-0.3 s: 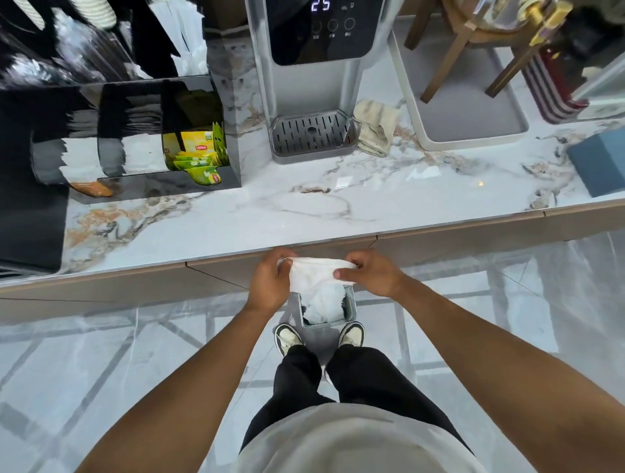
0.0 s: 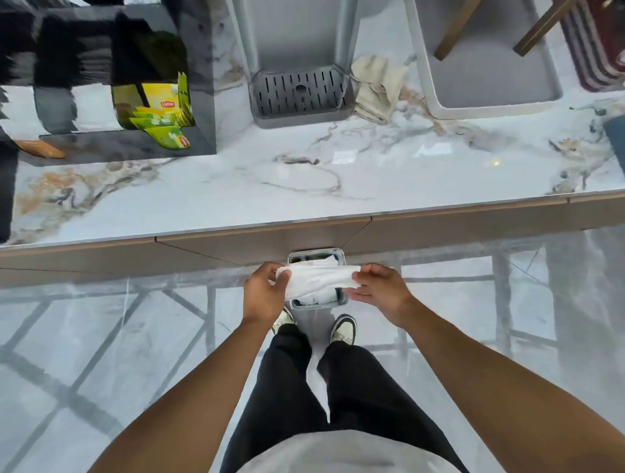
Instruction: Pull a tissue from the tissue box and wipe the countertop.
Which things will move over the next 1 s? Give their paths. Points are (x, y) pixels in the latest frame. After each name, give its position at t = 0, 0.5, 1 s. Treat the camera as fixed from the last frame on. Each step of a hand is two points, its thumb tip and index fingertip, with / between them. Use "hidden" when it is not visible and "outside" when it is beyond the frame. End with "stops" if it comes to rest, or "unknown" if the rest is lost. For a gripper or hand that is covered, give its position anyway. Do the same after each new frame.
white tissue: (316, 280) (327, 291) (314, 283)
left hand: (287, 271)/(286, 272) (298, 282)/(302, 282) (297, 279)/(291, 274)
right hand: (352, 279)/(356, 280) (354, 288)/(351, 283) (339, 283)/(339, 271)

